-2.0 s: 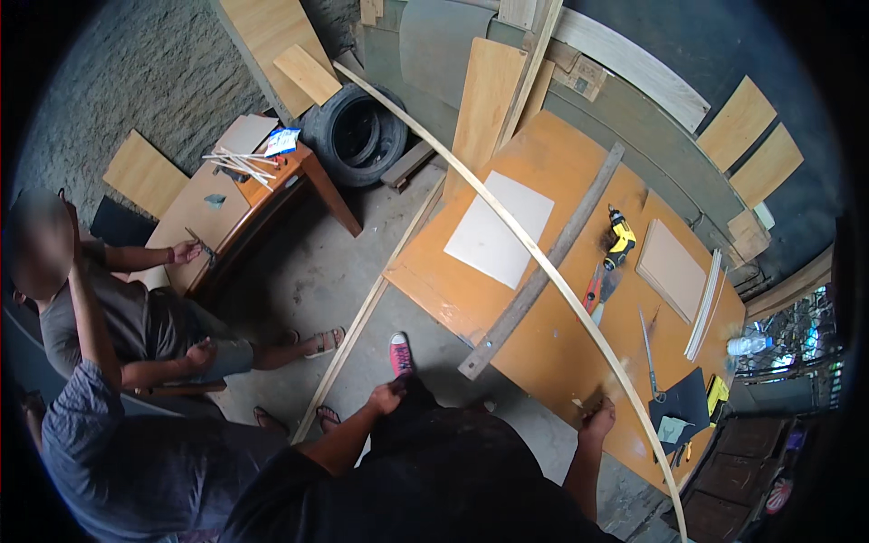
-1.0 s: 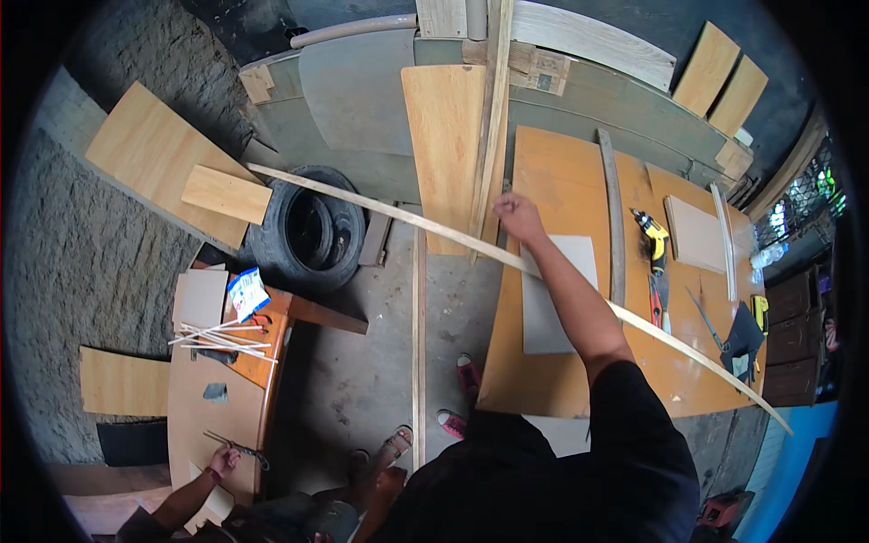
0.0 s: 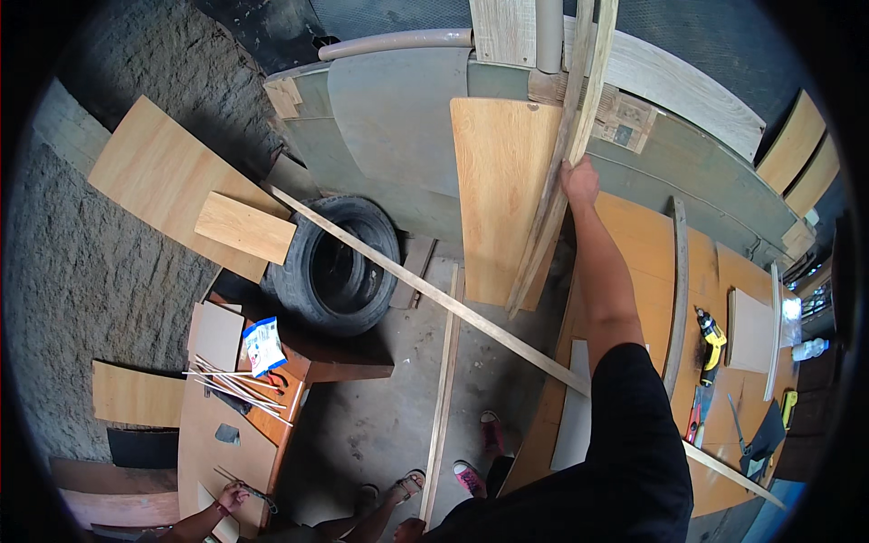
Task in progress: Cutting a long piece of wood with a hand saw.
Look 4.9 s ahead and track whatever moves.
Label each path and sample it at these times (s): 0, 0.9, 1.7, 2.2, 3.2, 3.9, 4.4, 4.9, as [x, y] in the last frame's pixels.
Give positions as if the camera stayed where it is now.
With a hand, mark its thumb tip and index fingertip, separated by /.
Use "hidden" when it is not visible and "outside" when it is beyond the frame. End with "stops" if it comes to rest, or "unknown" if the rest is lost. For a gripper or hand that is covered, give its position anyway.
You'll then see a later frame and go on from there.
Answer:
shorter pale wooden strip: [577, 149] [705, 257] [667, 382] [663, 436] [635, 431] [604, 404] [601, 399] [628, 412]
left hand: outside/[186, 542] [443, 471]/[443, 468] [599, 389]/[594, 368] [614, 357]/[629, 363] [552, 407]/[530, 386] [550, 402]/[536, 377] stops
right hand: [563, 161]/[580, 162] [771, 184]/[766, 198] [734, 365]/[730, 359] [675, 471]/[676, 457] [601, 434]/[607, 411] [562, 395]/[565, 374] [553, 384]/[557, 362] [555, 386]/[555, 371]

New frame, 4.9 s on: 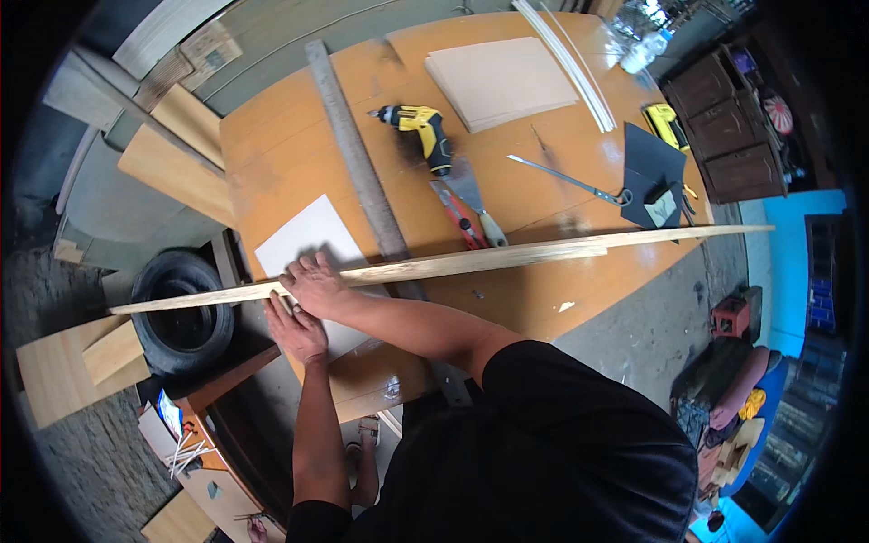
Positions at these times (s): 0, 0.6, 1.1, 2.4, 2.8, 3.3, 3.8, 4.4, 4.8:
shorter pale wooden strip: [326, 280] [346, 273] [352, 268] [392, 268] [404, 262] [410, 260] stops
narrow-bladed hand saw: [577, 183] [577, 183] [577, 183] [616, 202] [592, 252] [587, 265] [583, 249] stops
left hand: [297, 305]/[271, 293] [293, 303]/[270, 287] [447, 275]/[446, 240] [464, 266]/[458, 242] [465, 263]/[471, 235] [468, 264]/[488, 237] stops
right hand: [295, 290]/[291, 278] [456, 269]/[438, 248] [468, 255]/[455, 236] [609, 241]/[605, 225] [576, 297]/[579, 273] [571, 300]/[576, 277] [569, 290]/[574, 266] stops

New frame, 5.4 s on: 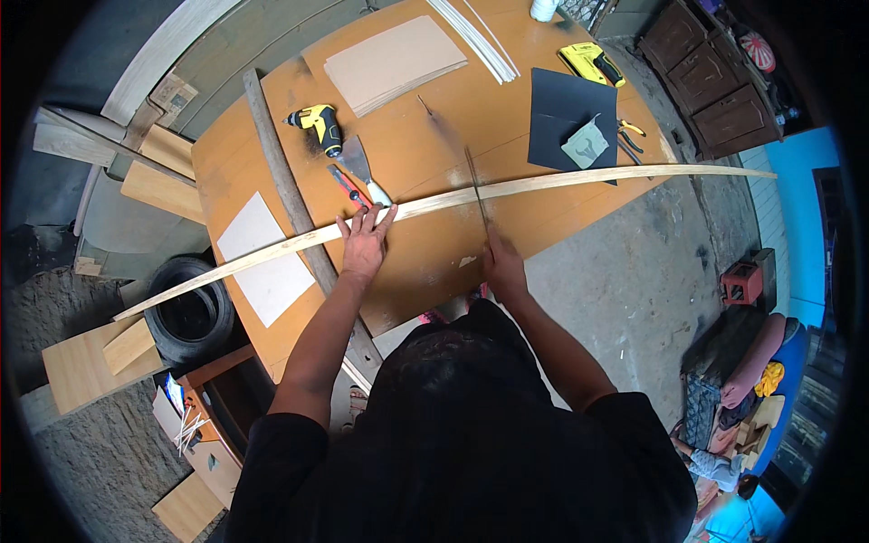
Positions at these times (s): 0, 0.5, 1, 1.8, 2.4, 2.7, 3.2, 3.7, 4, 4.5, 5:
shorter pale wooden strip: [322, 235] [319, 232] [318, 219] [339, 212] [263, 257] [261, 208] [242, 47] [97, 160] [90, 281] [114, 237] [130, 204]
narrow-bladed hand saw: [481, 202] [479, 140] [457, 130] [464, 133] stops
left hand: [378, 233]/[393, 206] [378, 236]/[393, 208] [380, 239]/[393, 210] [307, 240]/[278, 248] [287, 245]/[279, 252] [286, 211]/[266, 190] [176, 107]/[153, 85] unknown
right hand: [485, 251]/[491, 226] [491, 174]/[488, 156] [477, 139]/[465, 128] [435, 220]/[425, 202] [467, 227]/[461, 206] [566, 117]/[558, 108] unknown

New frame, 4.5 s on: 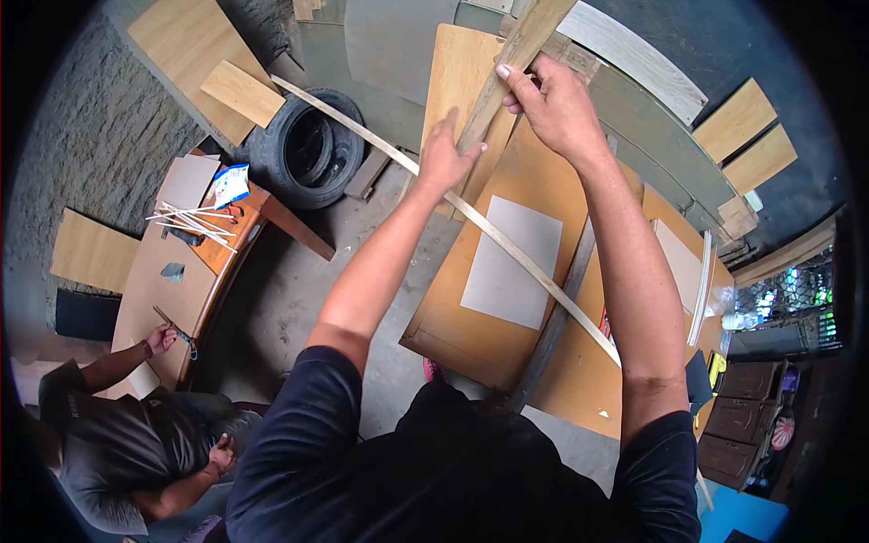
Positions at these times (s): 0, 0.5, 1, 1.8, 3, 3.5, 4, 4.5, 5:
shorter pale wooden strip: [505, 75] [510, 74] [519, 42] [505, 43] [741, 245] stops
long pale wooden strip: [570, 307] [570, 307] [570, 307] [570, 307] [570, 307] [571, 334] [566, 339] [569, 345] [578, 340]
narrow-bladed hand saw: [660, 350] [660, 350] [660, 350] [660, 350] [672, 350] [629, 411] [620, 414] [640, 421] [639, 415]
left hand: [480, 144]/[456, 110] [497, 136]/[476, 127] [501, 117]/[481, 111] [486, 119]/[474, 108] [602, 381]/[612, 363] [617, 379]/[616, 366] [616, 385]/[609, 375] [620, 388]/[611, 377] [627, 382]/[618, 375]
right hand: [503, 67]/[515, 84] [550, 168]/[571, 124] [563, 399]/[561, 393] [469, 503]/[475, 504] [661, 375]/[663, 371] [607, 439]/[614, 428] [591, 441]/[605, 428] [609, 446]/[621, 435] [608, 443]/[623, 431]

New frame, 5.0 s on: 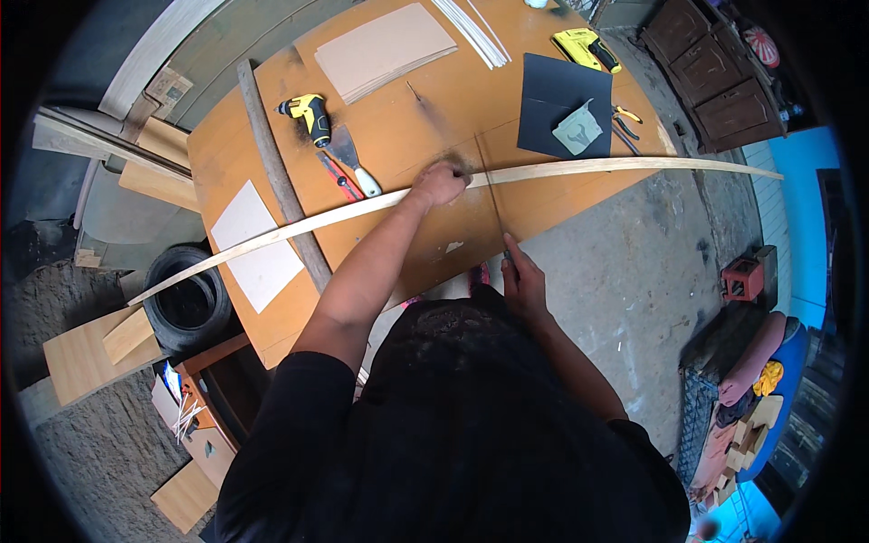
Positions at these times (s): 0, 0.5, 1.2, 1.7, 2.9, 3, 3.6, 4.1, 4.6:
narrow-bladed hand saw: [496, 206] [493, 216] [492, 210] [490, 198] [496, 231] [492, 212] [495, 229] [487, 219] [486, 226]
right hand: [507, 261]/[509, 233] [499, 267]/[500, 240] [503, 260]/[503, 238] [497, 246]/[498, 221] [502, 279]/[502, 254] [498, 263]/[498, 238] [501, 278]/[501, 251] [500, 268]/[500, 244] [495, 278]/[494, 254]

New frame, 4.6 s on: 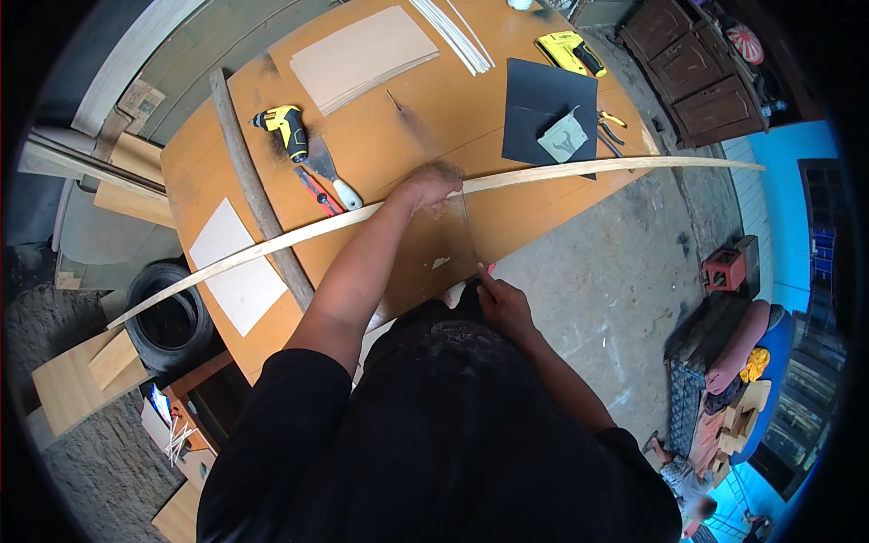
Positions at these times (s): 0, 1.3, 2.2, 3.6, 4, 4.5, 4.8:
narrow-bladed hand saw: [472, 242] [472, 216] [472, 220] [477, 240] [473, 227] [477, 241] [471, 214]
right hand: [482, 291]/[480, 266] [480, 269]/[480, 243] [482, 273]/[482, 249] [483, 283]/[482, 260] [480, 281]/[480, 256] [485, 286]/[485, 261] [482, 268]/[482, 243]

